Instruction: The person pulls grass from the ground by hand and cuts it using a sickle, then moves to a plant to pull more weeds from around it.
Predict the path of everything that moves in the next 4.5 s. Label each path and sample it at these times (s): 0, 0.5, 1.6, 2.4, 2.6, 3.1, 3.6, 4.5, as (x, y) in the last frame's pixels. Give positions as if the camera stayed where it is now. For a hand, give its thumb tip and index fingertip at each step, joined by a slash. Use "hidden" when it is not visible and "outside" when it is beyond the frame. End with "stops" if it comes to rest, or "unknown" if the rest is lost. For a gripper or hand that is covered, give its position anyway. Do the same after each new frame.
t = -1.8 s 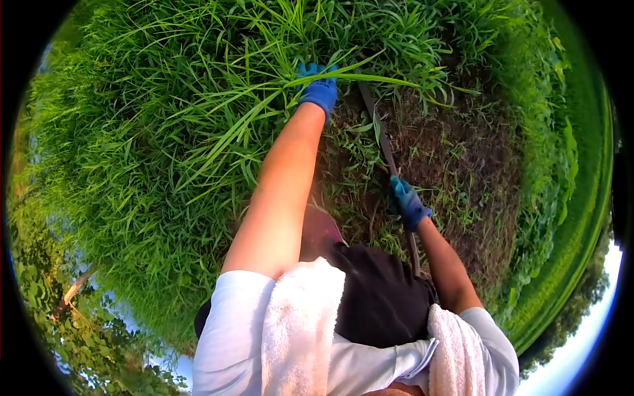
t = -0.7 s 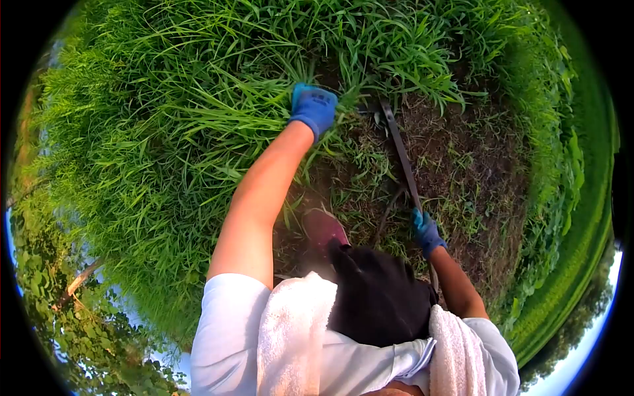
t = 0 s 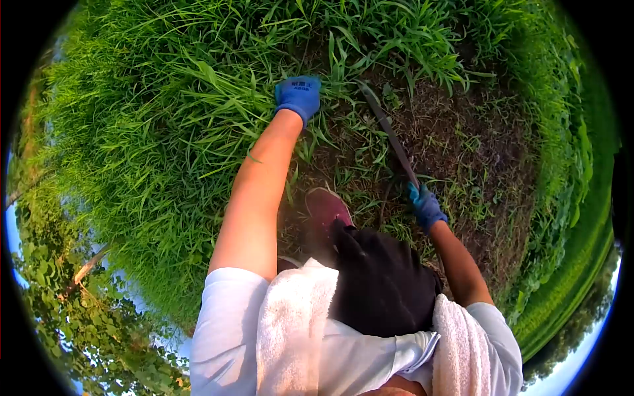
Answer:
long-handled sickle: (392, 137) (366, 94) (419, 187) (438, 132) (350, 95) (395, 151) (334, 138) (369, 138)
large bunch of long grass: (267, 102) (259, 103) (266, 133) (242, 118) (244, 117) (275, 153) (236, 147) (268, 183)
left hand: (307, 99)/(309, 94) (285, 101)/(282, 95) (291, 146)/(293, 134) (273, 114)/(270, 112) (273, 112)/(270, 111) (307, 175)/(308, 167) (265, 142)/(260, 121) (290, 188)/(288, 170)
right hand: (412, 188)/(417, 192) (393, 152)/(402, 157) (424, 227)/(428, 225) (447, 215)/(447, 210) (380, 152)/(386, 151) (416, 213)/(416, 211) (359, 168)/(370, 170) (397, 201)/(403, 199)

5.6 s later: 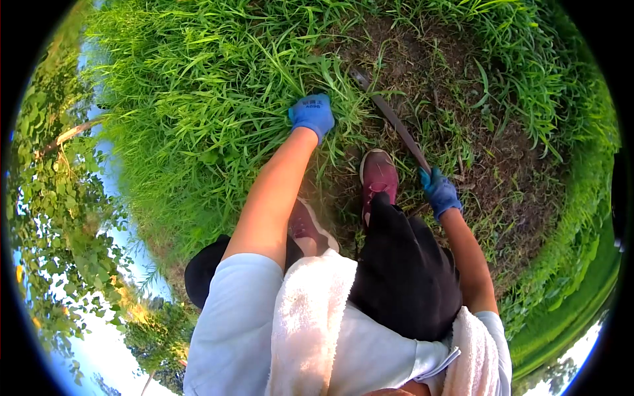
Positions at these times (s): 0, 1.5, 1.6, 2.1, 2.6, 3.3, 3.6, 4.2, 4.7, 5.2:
long-handled sickle: (395, 121) (375, 115) (376, 115) (419, 148) (385, 134) (340, 76) (365, 109) (327, 86) (340, 60) (323, 84)
large bunch of long grass: (297, 107) (277, 103) (278, 106) (307, 200) (273, 135) (246, 77) (252, 107) (243, 101) (236, 103) (229, 103)
left hand: (323, 119)/(320, 108) (295, 104)/(292, 76) (296, 104)/(295, 89) (307, 209)/(309, 199) (287, 139)/(287, 129) (255, 73)/(255, 68) (263, 105)/(265, 96) (255, 101)/(256, 92) (248, 102)/(248, 88) (239, 97)/(239, 90)
right hand: (424, 173)/(432, 176) (397, 151)/(410, 152) (400, 152)/(413, 154) (441, 210)/(447, 212) (420, 187)/(431, 188) (366, 111)/(378, 114) (397, 160)/(406, 161) (366, 121)/(379, 122) (373, 115)/(383, 118) (368, 127)/(381, 128)

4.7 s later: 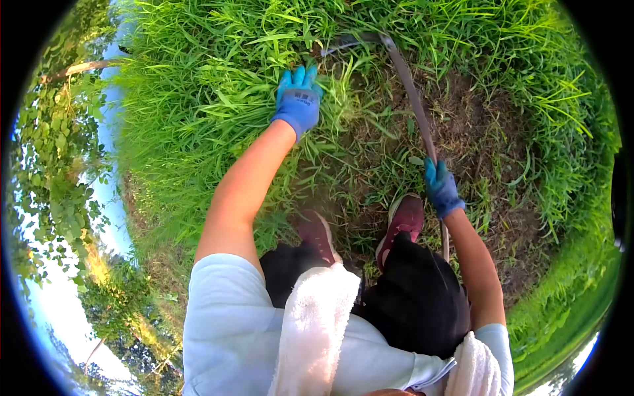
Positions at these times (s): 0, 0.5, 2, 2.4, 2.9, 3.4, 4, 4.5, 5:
long-handled sickle: (414, 99) (386, 114) (356, 145) (422, 160) (324, 97) (377, 116) (312, 97) (338, 84) (329, 108)
large bunch of long grass: (295, 101) (285, 97) (264, 135) (342, 194) (241, 105) (262, 130) (236, 118) (239, 133) (237, 126)
left hand: (310, 106)/(313, 90) (299, 96)/(300, 87) (287, 148)/(273, 130) (348, 186)/(347, 183) (254, 100)/(246, 85) (270, 134)/(267, 125) (248, 120)/(244, 121) (250, 130)/(239, 117) (244, 124)/(238, 118)
right hand: (427, 164)/(432, 168) (418, 173)/(427, 176) (384, 177)/(396, 174) (452, 215)/(455, 214) (354, 128)/(365, 124) (413, 178)/(421, 178) (351, 131)/(367, 138) (382, 146)/(391, 152) (375, 154)/(391, 157)

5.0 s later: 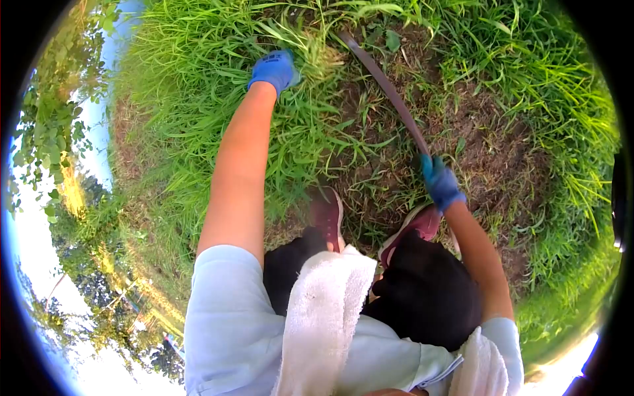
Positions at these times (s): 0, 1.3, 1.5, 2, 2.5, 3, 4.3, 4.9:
long-handled sickle: (391, 94) (415, 140) (422, 117) (384, 145) (377, 128) (404, 159) (363, 156) (406, 175)
large bunch of long grass: (282, 74) (299, 133) (316, 182) (285, 140) (286, 165) (281, 161) (291, 199) (275, 194)
left hand: (293, 75)/(285, 66) (320, 146)/(314, 134) (338, 203)/(334, 183) (307, 152)/(299, 139) (304, 182)/(300, 154) (296, 173)/(291, 158) (311, 224)/(301, 194) (297, 204)/(287, 190)
right hand: (424, 160)/(433, 167) (442, 208)/(445, 207) (439, 197)/(438, 198) (423, 199)/(430, 200) (409, 189)/(416, 185) (438, 219)/(446, 219) (407, 212)/(413, 210) (443, 245)/(447, 243)

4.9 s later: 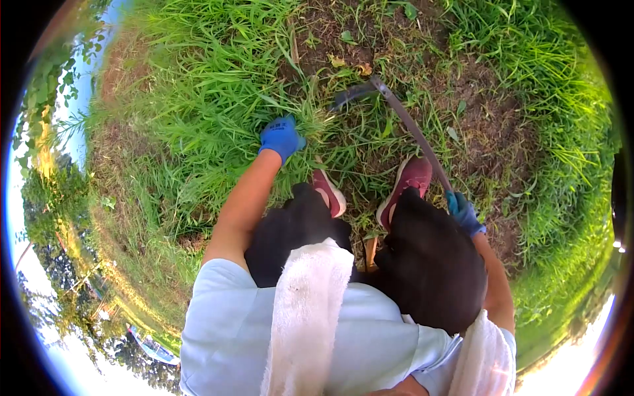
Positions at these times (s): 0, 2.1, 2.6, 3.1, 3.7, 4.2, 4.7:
long-handled sickle: (412, 127) (427, 104) (420, 122) (420, 110) (396, 89) (401, 94) (397, 97)
large bunch of long grass: (277, 131) (222, 185) (185, 218) stops
small tuft of grass clippings: hidden hidden hidden (313, 152) (271, 141) hidden hidden
left hand: (301, 141)/(291, 128) (218, 213)/(201, 198) (202, 227)/(198, 223) (305, 132)/(282, 122) (265, 158)/(261, 148) (275, 173)/(269, 156) (273, 159)/(272, 154)
right hand: (449, 196)/(450, 198) (440, 195)/(442, 198) (438, 195)/(447, 198) (492, 187)/(514, 197) (483, 126)/(512, 132) (481, 141)/(511, 152) (473, 147)/(505, 159)

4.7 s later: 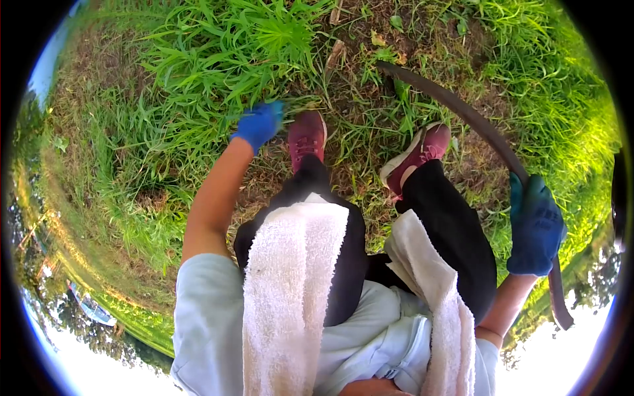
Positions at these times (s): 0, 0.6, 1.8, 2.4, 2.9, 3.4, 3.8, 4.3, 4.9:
long-handled sickle: (464, 110) (462, 106) (475, 118) (370, 41) (384, 67) (366, 58) (364, 58) (381, 66) (358, 62)
handful of leafy green weeds: (283, 36) (283, 36) (258, 37) outside (265, 49) (247, 58) (260, 63) (260, 66) (249, 89)
left hand: (268, 118)/(268, 112) (341, 96)/(322, 79) (282, 56)/(281, 48) (301, 36)/(318, 18) (284, 58)/(281, 54) (282, 73)/(273, 57) (274, 77)/(275, 74) (282, 78)/(283, 75) (266, 98)/(264, 86)
right hand: (516, 180)/(533, 197) (517, 170)/(534, 184) (526, 189)/(529, 192) (404, 89)/(408, 98) (431, 112)/(435, 119) (416, 96)/(424, 104) (417, 99)/(425, 109) (438, 119)/(444, 125) (421, 110)/(431, 116)

